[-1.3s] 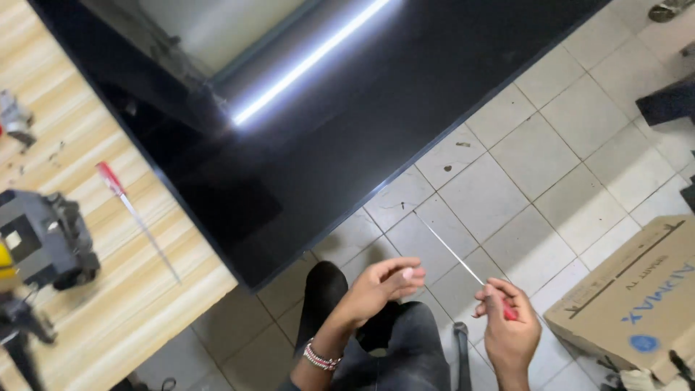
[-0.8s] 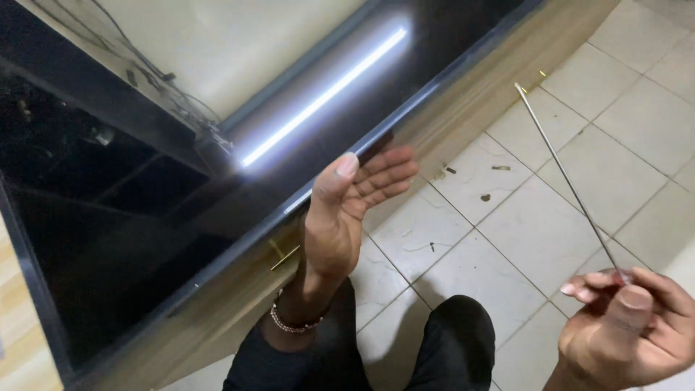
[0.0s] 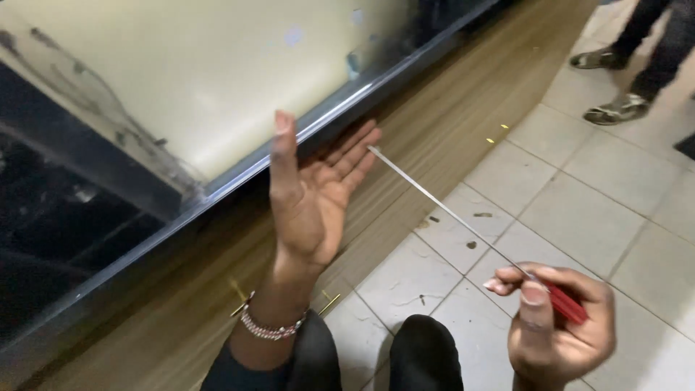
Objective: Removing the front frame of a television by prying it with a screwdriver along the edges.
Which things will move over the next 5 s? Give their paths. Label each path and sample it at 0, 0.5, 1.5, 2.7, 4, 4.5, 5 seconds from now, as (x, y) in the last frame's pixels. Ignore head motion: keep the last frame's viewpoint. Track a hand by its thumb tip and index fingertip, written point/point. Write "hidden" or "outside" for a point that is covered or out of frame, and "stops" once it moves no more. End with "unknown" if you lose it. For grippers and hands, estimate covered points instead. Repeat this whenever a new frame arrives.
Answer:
long screwdriver with red handle: (478, 235) (469, 212) (487, 216) (479, 183) (468, 198) (479, 191) (490, 185)
left hand: (280, 134)/(283, 104) (304, 132)/(365, 120) (318, 134)/(376, 118) (340, 112)/(365, 109) (353, 162)/(382, 171) unknown
right hand: (528, 281)/(543, 277) (517, 258)/(514, 249) (553, 266)/(529, 256) (554, 218)/(493, 194) (538, 233)/(470, 196) unknown

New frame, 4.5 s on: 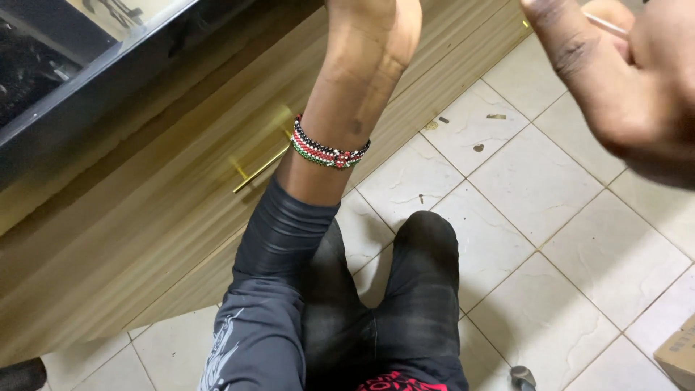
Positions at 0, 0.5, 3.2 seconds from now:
long screwdriver with red handle: outside outside (408, 144)

